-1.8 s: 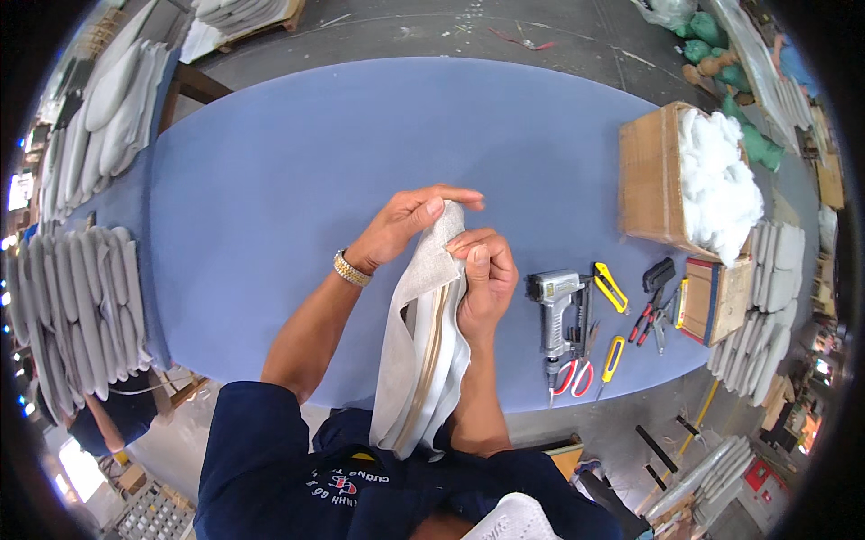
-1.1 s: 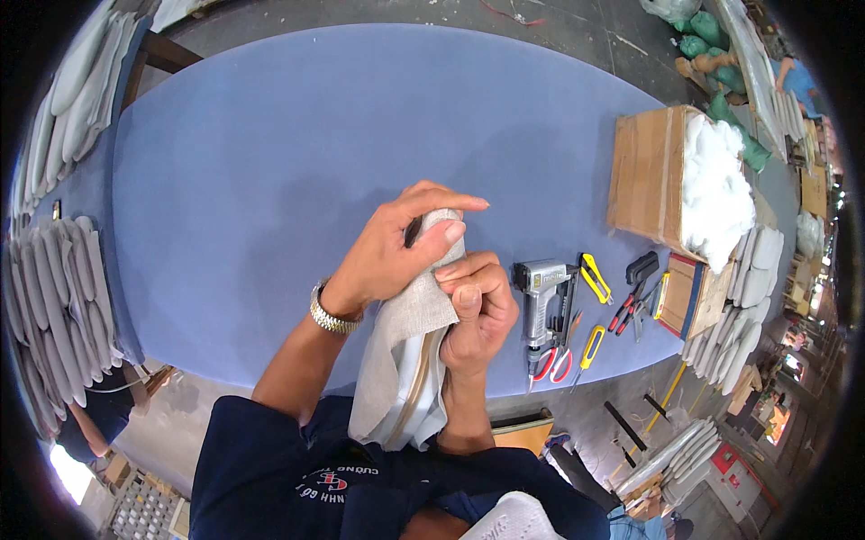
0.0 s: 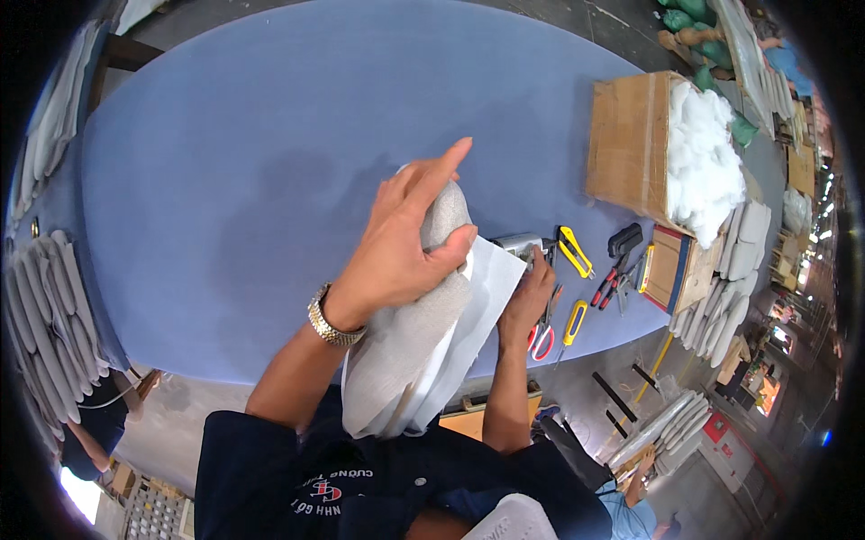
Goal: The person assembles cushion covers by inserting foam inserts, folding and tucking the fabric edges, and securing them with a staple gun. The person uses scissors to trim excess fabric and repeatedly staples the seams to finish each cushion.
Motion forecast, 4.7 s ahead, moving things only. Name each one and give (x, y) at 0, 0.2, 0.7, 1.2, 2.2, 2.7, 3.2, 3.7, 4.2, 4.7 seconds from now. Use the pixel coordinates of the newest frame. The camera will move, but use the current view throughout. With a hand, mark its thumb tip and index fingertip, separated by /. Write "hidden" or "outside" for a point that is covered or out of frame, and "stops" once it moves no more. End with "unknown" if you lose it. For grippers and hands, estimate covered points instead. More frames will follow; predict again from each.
grey fabric-covered cushion: (422, 313) (417, 307) (436, 303) (431, 297) (415, 298) (416, 299) (410, 299) (415, 297) (413, 299) (409, 298)
silver pneumatic staple gun: (524, 256) (524, 252) (568, 296) (554, 277) (539, 256) (529, 250) (523, 267) (540, 258) (530, 256) (531, 256)
left hand: (456, 234)/(460, 142) (458, 236)/(455, 136) (474, 243)/(483, 148) (466, 247)/(481, 146) (494, 152)/(445, 182) (487, 144)/(464, 178) (488, 171)/(465, 188) (478, 179)/(462, 188) (479, 175)/(460, 187) (481, 169)/(461, 188)
right hand: (502, 278)/(536, 249) (507, 280)/(539, 238) (549, 315)/(544, 233) (548, 308)/(517, 211) (530, 281)/(498, 189) (520, 283)/(496, 187) (516, 291)/(499, 200) (529, 288)/(508, 194) (523, 294)/(491, 190) (521, 285)/(490, 189)

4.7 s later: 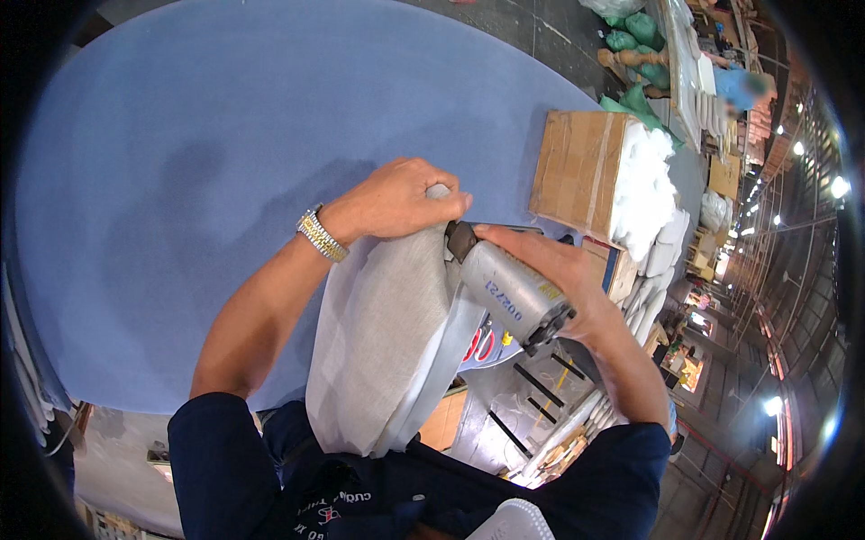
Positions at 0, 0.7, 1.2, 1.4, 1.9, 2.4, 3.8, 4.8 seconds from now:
grey fabric-covered cushion: (385, 324) (375, 314) (369, 307) (362, 304) (380, 318) (237, 316) outside outside
silver pneumatic staple gun: (511, 286) (486, 268) (476, 271) (475, 274) (453, 269) (445, 328) hidden (441, 365)
left hand: (462, 202)/(434, 215) (466, 152)/(439, 208) (463, 153)/(420, 201) (463, 151)/(418, 201) (441, 138)/(430, 186) (52, 278)/(69, 249) outside outside
right hand: (501, 311)/(483, 228) (483, 307)/(458, 206) (479, 281)/(448, 203) (474, 280)/(443, 204) (473, 291)/(447, 202) (428, 319)/(450, 289) outside/(470, 524) outside

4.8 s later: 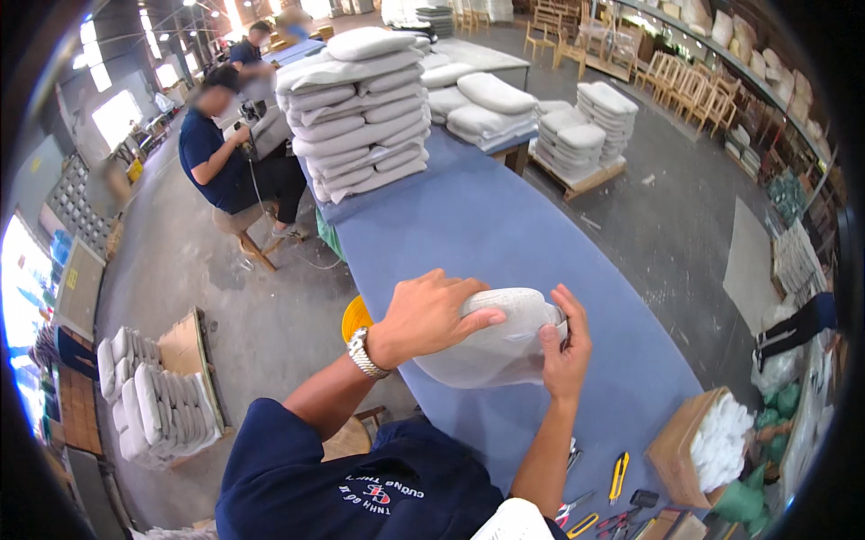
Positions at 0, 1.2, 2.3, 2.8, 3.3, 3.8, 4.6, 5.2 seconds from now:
grey fabric-covered cushion: (489, 337) (525, 365) (516, 371) (503, 321) (509, 280) (537, 284) (548, 383) (545, 377)
left hand: (500, 318)/(482, 296) (513, 376)/(524, 324) (482, 384)/(531, 338) (496, 321)/(525, 291) (541, 248)/(535, 245) (546, 268)/(564, 233) (499, 361)/(502, 354) (530, 348)/(518, 360)
right hand: (545, 320)/(555, 293) (573, 380)/(573, 362) (566, 367)/(545, 390) (583, 318)/(544, 348) (582, 251)/(552, 268) (618, 286)/(591, 297) (599, 419)/(621, 427) (606, 360)/(598, 365)

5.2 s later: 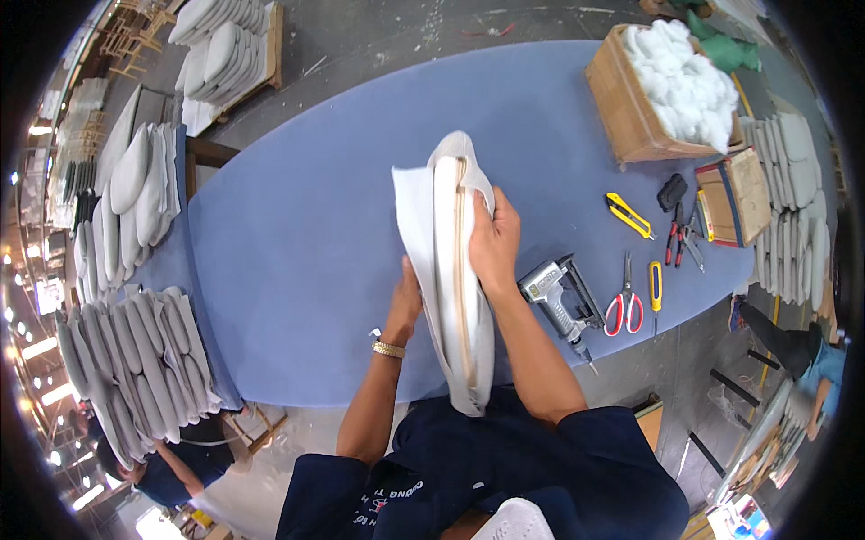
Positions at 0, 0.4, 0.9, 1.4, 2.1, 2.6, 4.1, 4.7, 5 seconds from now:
grey fabric-covered cushion: (453, 270) (415, 262) (435, 256) (430, 247) (423, 237) (445, 235) (450, 241) (420, 249) (431, 241)
silver pneumatic staple gun: (561, 297) (561, 297) (561, 297) (561, 297) (561, 297) (561, 297) (561, 297) (562, 294) (577, 263)
left hand: (409, 263)/(422, 266) (405, 177)/(401, 141) (412, 167)/(414, 146) (417, 151)/(427, 126) (414, 160)/(429, 136) (442, 151)/(445, 152) (463, 177)/(465, 148) (424, 179)/(423, 139) (447, 179)/(444, 133)
right hand: (471, 194)/(471, 203) (423, 195)/(431, 200) (444, 141)/(455, 150) (442, 145)/(448, 147) (439, 151)/(446, 157) (437, 158)/(462, 176) (442, 248)/(464, 244) (553, 319)/(568, 275) (558, 284)/(575, 233)

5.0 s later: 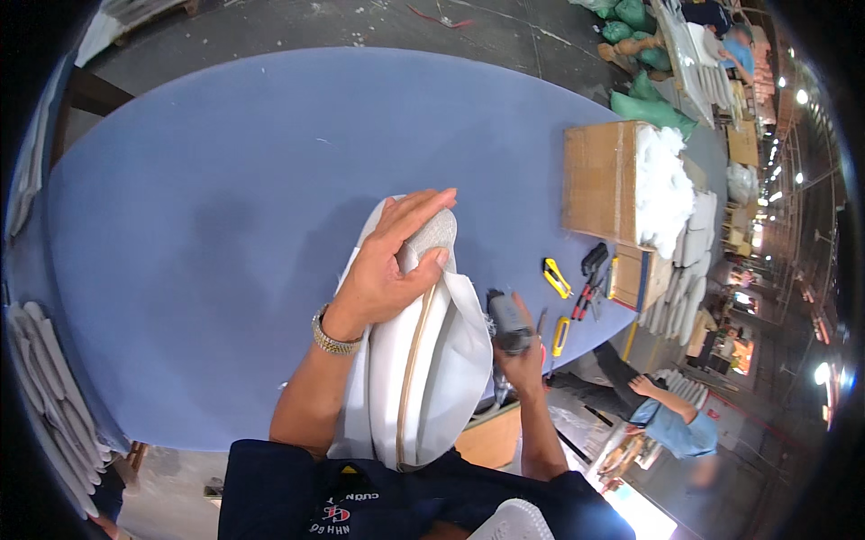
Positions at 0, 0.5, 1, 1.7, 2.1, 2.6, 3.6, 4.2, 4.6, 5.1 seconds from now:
grey fabric-covered cushion: (412, 337) (416, 331) (403, 326) (398, 324) (395, 326) (401, 337) (457, 506) (453, 519) outside (460, 539)
silver pneumatic staple gun: (508, 324) (520, 298) (515, 281) (498, 276) (499, 269) (498, 241) (472, 368) stops
left hand: (439, 256)/(450, 193) (438, 260)/(453, 190) (438, 264)/(454, 188) (444, 165)/(444, 213) (437, 161)/(436, 207) (445, 150)/(444, 185) (496, 496)/(492, 466) outside outside outside
right hand: (489, 344)/(515, 298) (508, 335)/(496, 245) (505, 314)/(483, 228) (483, 300)/(464, 218) (480, 297)/(461, 211) (494, 268)/(478, 204) (495, 472)/(504, 452) outside/(465, 524) (520, 337)/(534, 319) (511, 338)/(532, 321)

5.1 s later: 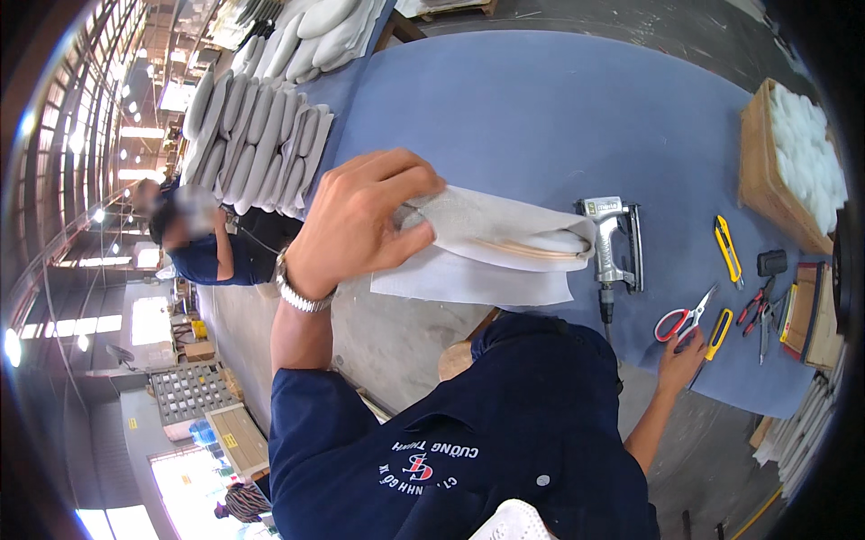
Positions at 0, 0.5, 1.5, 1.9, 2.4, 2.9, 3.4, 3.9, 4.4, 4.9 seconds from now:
grey fabric-covered cushion: (480, 243) (467, 249) (458, 255) (462, 253) (461, 250) (462, 248) (462, 253) (458, 257) (464, 252) (477, 215)
red-and-white scissors: (687, 320) (686, 307) (490, 284) (489, 288) (485, 286) (480, 283) (505, 298) (496, 295) (505, 290) (524, 250)
left hand: (429, 217)/(431, 185) (413, 197)/(384, 213) (420, 204)/(402, 224) (427, 201)/(408, 217) (430, 197)/(403, 216) (425, 194)/(403, 214) (414, 202)/(391, 220) (410, 209)/(392, 224) (417, 190)/(402, 210) (411, 164)/(398, 128)
right hand: (674, 337)/(699, 325) (666, 317)/(687, 290) (499, 337)/(492, 273) (486, 337)/(487, 270) (475, 327)/(494, 277) (467, 326)/(487, 275) (503, 344)/(496, 291) (492, 342)/(483, 290) (498, 332)/(492, 279) (510, 276)/(500, 256)

